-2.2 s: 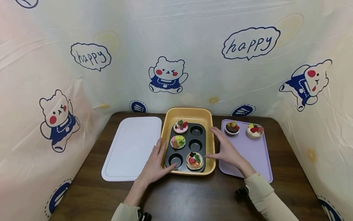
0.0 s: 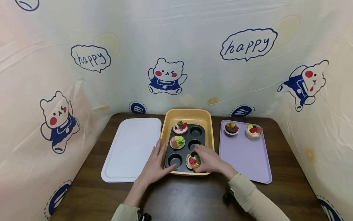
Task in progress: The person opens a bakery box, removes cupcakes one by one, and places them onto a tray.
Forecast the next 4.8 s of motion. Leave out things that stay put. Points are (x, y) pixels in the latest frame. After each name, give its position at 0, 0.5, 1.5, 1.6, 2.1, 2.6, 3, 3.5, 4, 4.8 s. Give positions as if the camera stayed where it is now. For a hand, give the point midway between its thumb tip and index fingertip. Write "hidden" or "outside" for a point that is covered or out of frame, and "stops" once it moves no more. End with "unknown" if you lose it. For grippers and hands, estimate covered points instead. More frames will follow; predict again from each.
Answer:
cream cupcake with berries and green leaf: (194, 161) (196, 155) (198, 146) (199, 146) (208, 142) (215, 141) (221, 140) (234, 140) (246, 143) (252, 145)
right hand: (187, 163) (187, 157) (190, 147) (192, 146) (200, 142) (209, 140) (216, 139) (230, 140) (241, 142) (248, 144)

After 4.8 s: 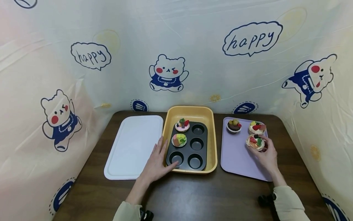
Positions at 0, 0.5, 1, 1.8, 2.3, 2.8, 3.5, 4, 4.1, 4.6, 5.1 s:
right hand: (251, 142) (251, 144) (254, 136) (223, 124) (200, 123) (186, 123) (180, 125) stops

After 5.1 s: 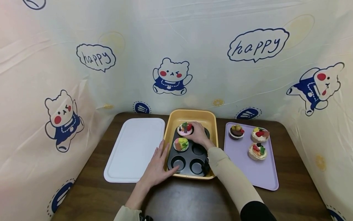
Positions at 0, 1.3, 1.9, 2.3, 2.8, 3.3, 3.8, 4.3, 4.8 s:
pink frosted cupcake with berries: (185, 129) (198, 120) (211, 122) (221, 124) (232, 132) (234, 139) (232, 143) stops
right hand: (180, 130) (192, 121) (205, 122) (215, 126) (226, 133) (229, 141) (228, 144) stops

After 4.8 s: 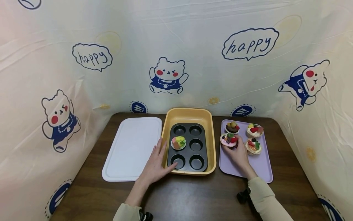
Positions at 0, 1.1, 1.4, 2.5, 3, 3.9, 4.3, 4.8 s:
right hand: (224, 141) (225, 133) (220, 132) (182, 141) (176, 142) stops

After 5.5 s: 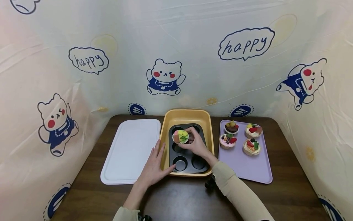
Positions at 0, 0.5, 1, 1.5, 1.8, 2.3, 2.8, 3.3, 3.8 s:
yellow and green topped cupcake: (181, 137) (185, 135) (195, 140) (214, 147) (225, 152) (242, 159) (251, 162) (253, 164) (255, 164)
right hand: (176, 138) (181, 137) (191, 141) (210, 148) (221, 153) (239, 161) (247, 164) (249, 167) (252, 166)

